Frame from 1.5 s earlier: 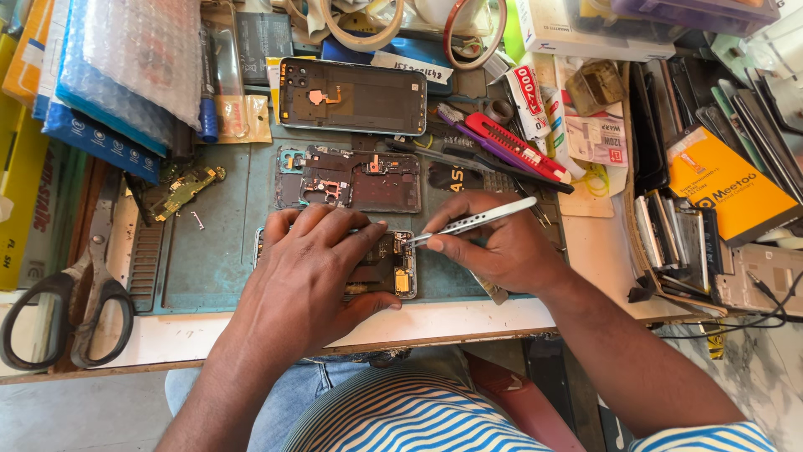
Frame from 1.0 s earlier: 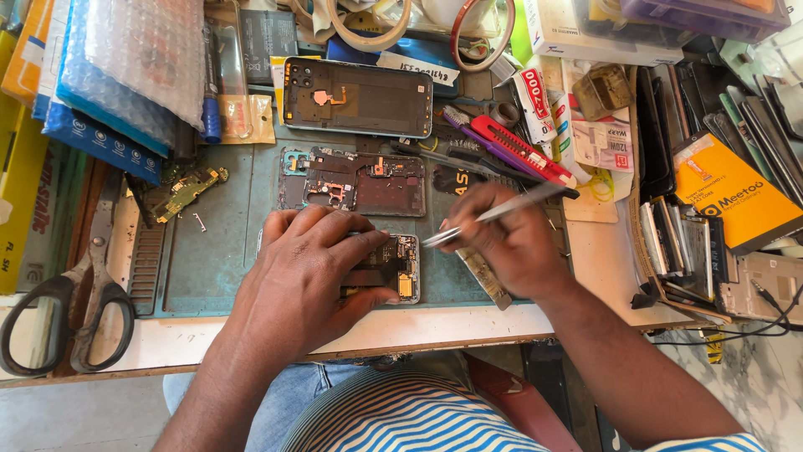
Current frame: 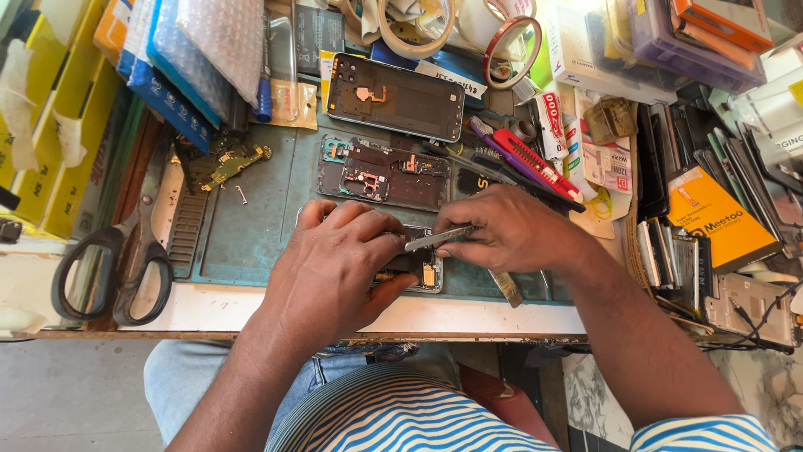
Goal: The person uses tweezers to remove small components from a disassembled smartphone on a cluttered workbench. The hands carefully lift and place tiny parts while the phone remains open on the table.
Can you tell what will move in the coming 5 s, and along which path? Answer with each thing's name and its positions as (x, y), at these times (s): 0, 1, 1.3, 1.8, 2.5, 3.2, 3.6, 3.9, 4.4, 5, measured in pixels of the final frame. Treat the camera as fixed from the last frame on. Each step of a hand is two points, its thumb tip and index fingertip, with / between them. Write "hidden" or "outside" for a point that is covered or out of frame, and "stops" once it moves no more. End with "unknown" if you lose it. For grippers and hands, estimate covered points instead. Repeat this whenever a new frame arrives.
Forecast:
metal tweezers: (440, 237) (428, 247) (448, 237) (450, 243) (439, 226) (433, 229) (466, 223) (462, 237) (459, 234) (449, 253)
left hand: (408, 282)/(397, 251) (407, 280)/(398, 251) (408, 280)/(398, 255) (405, 278)/(398, 255) (407, 279)/(398, 250) (408, 281)/(400, 254) (408, 280)/(401, 251) (408, 278)/(401, 253) (407, 278)/(402, 247) (412, 282)/(409, 238)
right hand: (442, 258)/(444, 237) (446, 251)/(428, 227) (453, 253)/(444, 233) (452, 257)/(430, 239) (437, 253)/(445, 236) (436, 253)/(442, 236) (451, 246)/(446, 237) (449, 258)/(446, 247) (445, 255)/(452, 240) (442, 264)/(442, 246)

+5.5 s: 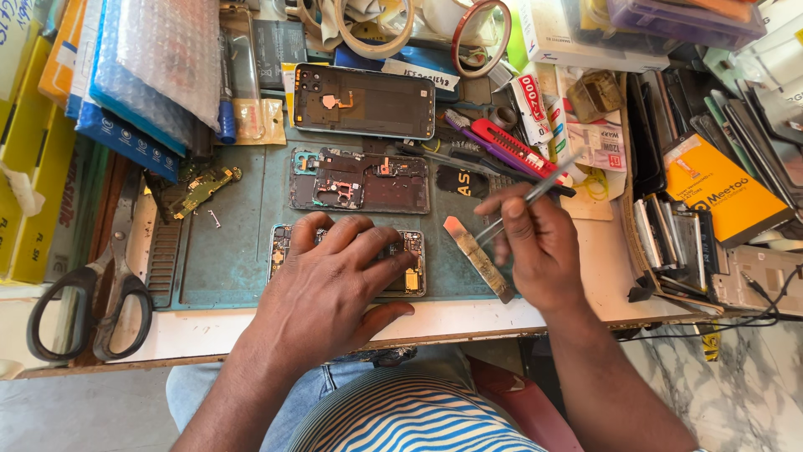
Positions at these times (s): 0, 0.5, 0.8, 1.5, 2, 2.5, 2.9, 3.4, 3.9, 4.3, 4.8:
metal tweezers: (524, 201) (498, 241) (474, 182) (454, 177) (444, 169) (441, 168) (453, 166) (446, 165) (448, 166) (445, 167) (441, 162)
left hand: (409, 315)/(409, 258) (408, 310)/(410, 257) (407, 312)/(409, 258) (407, 314)/(409, 261) (407, 312)/(410, 261) (406, 313)/(413, 261) (409, 302)/(387, 226) stops
right hand: (505, 206)/(482, 213) (457, 245)/(459, 229) (446, 202)/(438, 203) (427, 203)/(427, 210) (423, 183)/(425, 205) (429, 183)/(427, 204) (441, 187)/(428, 200) (433, 189)/(428, 207) (438, 189)/(431, 206) (439, 191)/(431, 209) (430, 189)/(425, 208)

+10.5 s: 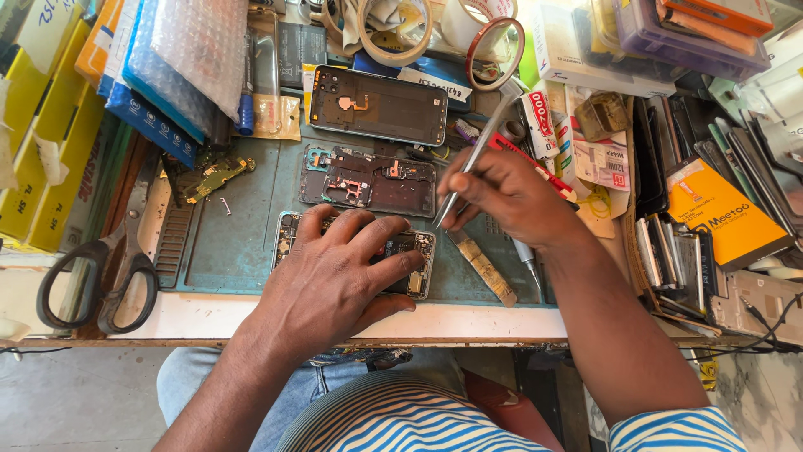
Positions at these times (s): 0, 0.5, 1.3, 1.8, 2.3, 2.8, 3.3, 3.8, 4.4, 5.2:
metal tweezers: (474, 157) (503, 262) (497, 286) (497, 287) (479, 312) (493, 307) (488, 306) (484, 306) (483, 316) (496, 308)
left hand: (413, 308)/(417, 261) (409, 311)/(413, 245) (408, 314)/(416, 252) (409, 315)/(417, 250) (409, 314)/(416, 254) (403, 312)/(416, 247) (394, 312)/(416, 242) (394, 310)/(420, 239) (385, 309)/(417, 230) (394, 304)/(412, 231)
right hand: (454, 179)/(443, 188) (466, 272)/(471, 254) (451, 278)/(463, 270) (454, 277)/(468, 268) (440, 286)/(459, 283) (450, 291)/(466, 285) (443, 292)/(457, 284) (439, 292)/(454, 287) (441, 299)/(458, 292) (454, 287)/(472, 282)

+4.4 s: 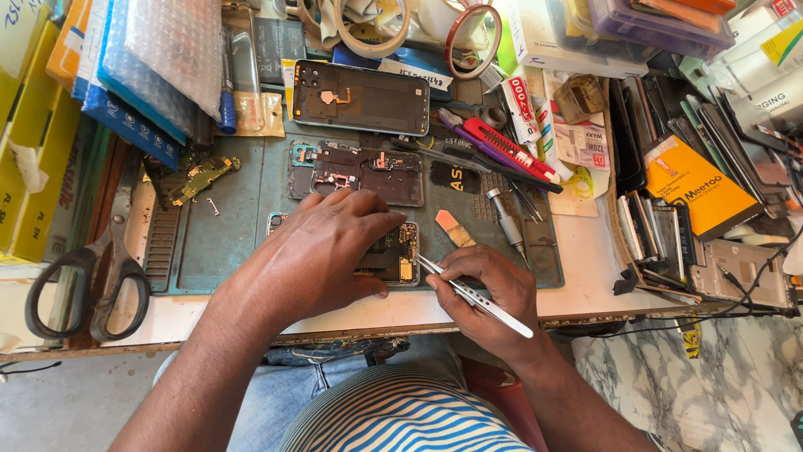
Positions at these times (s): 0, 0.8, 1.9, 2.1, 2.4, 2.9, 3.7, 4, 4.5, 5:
metal tweezers: (474, 296) (486, 288) (486, 268) (480, 270) (494, 255) (495, 233) (484, 191) (479, 187) (482, 187) (491, 209)
left hand: (377, 296)/(403, 216) (385, 291)/(399, 217) (382, 285)/(400, 212) (384, 286)/(402, 213) (382, 288)/(403, 214) (382, 289)/(404, 213) (387, 267)/(406, 215) (390, 263)/(411, 212) stops
right hand: (432, 283)/(448, 275) (444, 271)/(461, 264) (439, 251)/(455, 241) (437, 252)/(454, 244) (450, 244)/(466, 239) (447, 229)/(465, 218) (447, 206)/(455, 190) (447, 205)/(454, 189) (449, 206)/(456, 191) (445, 223)/(456, 206)

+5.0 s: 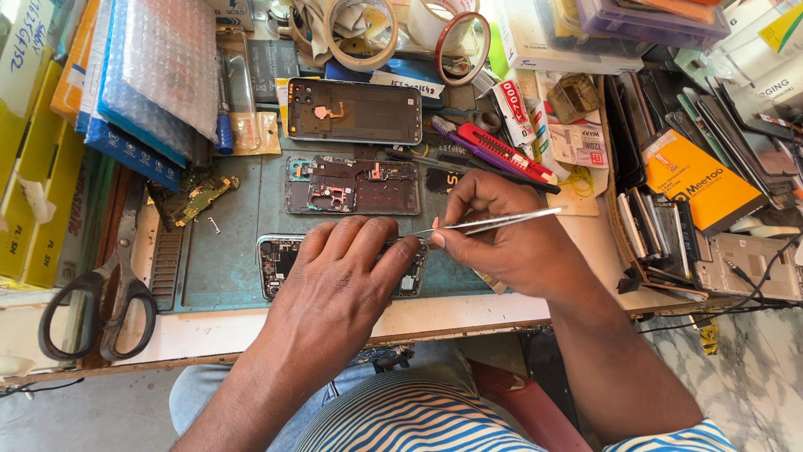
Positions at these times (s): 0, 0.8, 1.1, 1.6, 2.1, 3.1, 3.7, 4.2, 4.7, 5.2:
metal tweezers: (487, 222) (489, 223) (498, 243) (496, 251) (492, 251) (509, 253) (453, 285) (437, 278) (431, 270) (464, 261)
left hand: (392, 283)/(409, 242) (383, 283)/(404, 241) (386, 279)/(404, 246) (384, 282)/(401, 246) (378, 278)/(397, 244) (379, 300)/(394, 238) (375, 303)/(390, 219) stops
right hand: (441, 238)/(451, 221) (445, 233)/(455, 224) (450, 250)/(465, 239) (444, 254)/(461, 246) (444, 256)/(461, 246) (483, 230)/(467, 242) (423, 255)/(420, 239) (413, 241)/(421, 230) (409, 234)/(416, 218) (432, 230)/(431, 202)

